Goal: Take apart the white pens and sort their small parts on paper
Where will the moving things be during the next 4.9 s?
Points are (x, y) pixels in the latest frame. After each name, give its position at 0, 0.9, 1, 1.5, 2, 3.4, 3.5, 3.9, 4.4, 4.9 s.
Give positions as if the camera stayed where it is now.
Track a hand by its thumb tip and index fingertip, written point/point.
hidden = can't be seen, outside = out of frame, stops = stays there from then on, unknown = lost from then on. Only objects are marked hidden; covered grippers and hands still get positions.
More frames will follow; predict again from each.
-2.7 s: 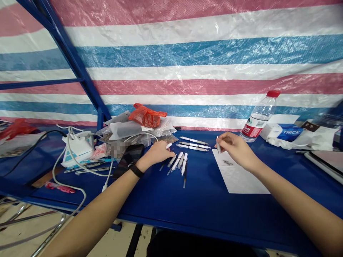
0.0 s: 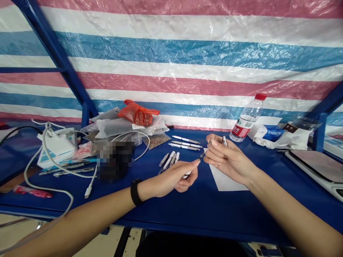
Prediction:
white pen barrel: (187, 174) (187, 168) (186, 166) (185, 169) (188, 161) (191, 162) (191, 161) (190, 161) (188, 159) (185, 154)
grey pen grip section: (225, 141) (215, 145) (213, 147) (225, 141) (227, 139) (199, 160) (201, 159) (199, 159) (198, 157) (194, 145)
thin black pen refill: (201, 157) (197, 153) (196, 152) (198, 150) (200, 152) hidden hidden hidden hidden hidden
left hand: (202, 160)/(190, 182) (198, 156)/(185, 178) (197, 153)/(184, 177) (196, 154)/(189, 177) (197, 158)/(202, 164) (195, 164)/(190, 168) (195, 163)/(189, 167) (195, 163)/(189, 164) (193, 162)/(188, 163) (188, 151)/(183, 158)
right hand: (208, 140)/(209, 144) (200, 143)/(203, 151) (198, 145)/(200, 152) (216, 128)/(217, 145) (228, 124)/(221, 140) (195, 148)/(210, 168) (199, 146)/(205, 164) (197, 147)/(204, 167) (194, 157)/(199, 159) (206, 134)/(205, 153)

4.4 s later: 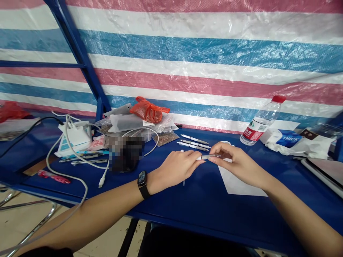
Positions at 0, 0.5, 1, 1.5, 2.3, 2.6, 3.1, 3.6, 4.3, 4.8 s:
white pen barrel: (199, 158) (198, 152) (195, 133) (194, 136) (183, 130) (195, 135) (197, 141) stops
white pen barrel: (178, 158) (178, 158) (178, 158) (178, 158) (178, 158) (178, 158) (178, 158) (178, 158) (177, 151) (207, 152)
grey pen grip section: (210, 156) (207, 145) (205, 137) (201, 134) (187, 129) (205, 140) (205, 145) (205, 145) (205, 145) hidden
grey pen grip section: (185, 157) (185, 157) (185, 157) (185, 157) (185, 157) (185, 157) (185, 157) (185, 157) (182, 158) (207, 157)
thin black pen refill: hidden hidden (169, 168) (169, 168) (169, 168) (169, 168) (169, 168) (169, 168) (178, 174) (188, 181)
left hand: (203, 162)/(197, 162) (199, 150)/(193, 157) (190, 130)/(191, 132) (183, 135)/(185, 135) (175, 133)/(175, 134) (186, 133)/(187, 136) (178, 143)/(175, 145) (172, 150)/(170, 154) (176, 155)/(172, 156) (213, 161)/(209, 164)
right hand: (206, 157)/(209, 159) (220, 134)/(216, 154) (233, 131)/(232, 142) (224, 137)/(225, 148) (221, 141)/(226, 151) (222, 140)/(229, 151) (222, 143)/(225, 152) (220, 145)/(223, 154) (218, 146)/(222, 155) (209, 153)/(212, 157)

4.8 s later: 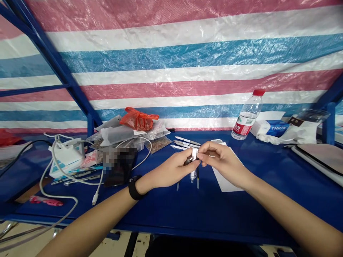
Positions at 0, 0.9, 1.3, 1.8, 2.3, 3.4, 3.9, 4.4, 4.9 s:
white pen barrel: (194, 154) (196, 165) (194, 162) (202, 171) stops
grey pen grip section: (188, 160) (189, 170) (187, 167) (193, 176) stops
thin black pen refill: (178, 186) (204, 154) (202, 148) (209, 159) (208, 158) (207, 157) (206, 158) (206, 159) (208, 160)
left hand: (200, 162)/(197, 165) (202, 168)/(187, 176) (200, 164)/(184, 172) (208, 175)/(191, 182) stops
right hand: (193, 155)/(198, 158) (206, 149)/(210, 150) (219, 161)/(221, 161) (214, 146)/(216, 142) (214, 145)/(216, 142) (216, 140)/(218, 139) (215, 144)/(218, 142) stops

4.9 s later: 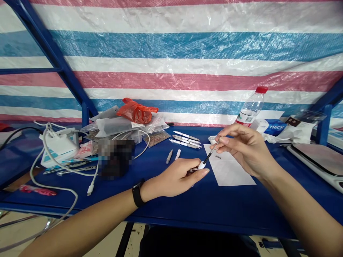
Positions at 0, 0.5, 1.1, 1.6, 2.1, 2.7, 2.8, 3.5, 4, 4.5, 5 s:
white pen barrel: (202, 166) (201, 165) (194, 176) (192, 175) (192, 175) (194, 176) (193, 175) (185, 165) stops
grey pen grip section: (192, 171) (191, 171) (189, 172) (189, 172) (189, 171) (221, 136) (220, 138) (195, 158) (196, 162) stops
thin black pen refill: (209, 155) (207, 155) (201, 157) (203, 158) (201, 158) (203, 161) (202, 161) hidden hidden hidden hidden
left hand: (207, 171)/(190, 177) (207, 170)/(189, 176) (206, 179)/(194, 180) (209, 180)/(195, 183) (203, 180)/(189, 181) (210, 178)/(187, 183) (210, 178)/(186, 182) (201, 162)/(178, 174) (197, 166)/(181, 179) (194, 164)/(181, 178) (194, 165)/(182, 178)
right hand: (219, 139)/(221, 138) (211, 147)/(212, 138) (189, 174)/(193, 169) (190, 170)/(194, 168) (186, 172)/(192, 167) (224, 125)/(228, 132) (223, 126)/(228, 132) (199, 155)/(199, 152) (193, 154)/(204, 163) (193, 154)/(195, 159) (193, 153)/(200, 165)

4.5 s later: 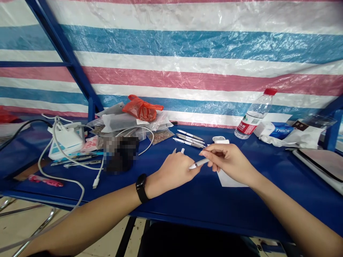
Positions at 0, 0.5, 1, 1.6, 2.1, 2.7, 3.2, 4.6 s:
white pen barrel: (192, 166) (191, 166) (192, 166) (188, 157) (179, 140) hidden hidden hidden
white pen barrel: (183, 151) (183, 151) (183, 151) (183, 151) (183, 151) (194, 154) (195, 153) (200, 158)
grey pen grip section: (203, 162) (202, 161) (202, 160) (178, 138) hidden hidden hidden hidden
thin black pen refill: hidden hidden hidden hidden (180, 169) (181, 173) (182, 177) (227, 133)
left hand: (199, 164)/(185, 176) (198, 164)/(186, 176) (195, 164)/(186, 174) (197, 140)/(188, 154) (178, 137)/(166, 148) (189, 160)/(186, 165) (203, 165)/(197, 162) (207, 161)/(199, 169)
right hand: (200, 152)/(200, 158) (200, 152)/(205, 164) (197, 158)/(204, 165) (190, 159)/(191, 165) (199, 148)/(200, 149) (205, 140)/(206, 145) (196, 154)/(197, 154) (235, 121)/(241, 126)

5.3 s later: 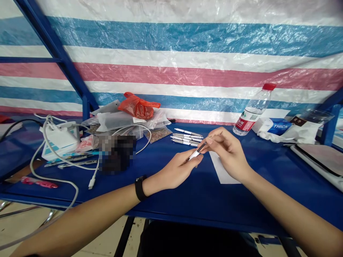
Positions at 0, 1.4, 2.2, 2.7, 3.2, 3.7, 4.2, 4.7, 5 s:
white pen barrel: (194, 155) (195, 155) (197, 177) (196, 177) (196, 177) (195, 175) (196, 170) (196, 172) (194, 169)
grey pen grip section: hidden (226, 150) (226, 141) (225, 140) (225, 141) (224, 140) (226, 140) (224, 141) (220, 145)
thin black pen refill: (202, 146) (202, 144) (208, 157) (207, 155) (206, 156) (205, 155) (205, 150) (205, 151) (202, 150)
left hand: (203, 156)/(195, 165) (203, 159)/(199, 168) (217, 169)/(196, 187) (216, 168)/(196, 186) (216, 168)/(198, 186) (211, 165)/(197, 185) (209, 157)/(194, 182) (209, 160)/(195, 184) (206, 156)/(193, 180)
right hand: (206, 137)/(208, 141) (221, 157)/(225, 159) (214, 140)/(213, 147) (215, 138)/(217, 148) (214, 140)/(216, 149) (213, 138)/(217, 149) (211, 136)/(214, 145) (210, 138)/(214, 148) (202, 144)/(205, 151)

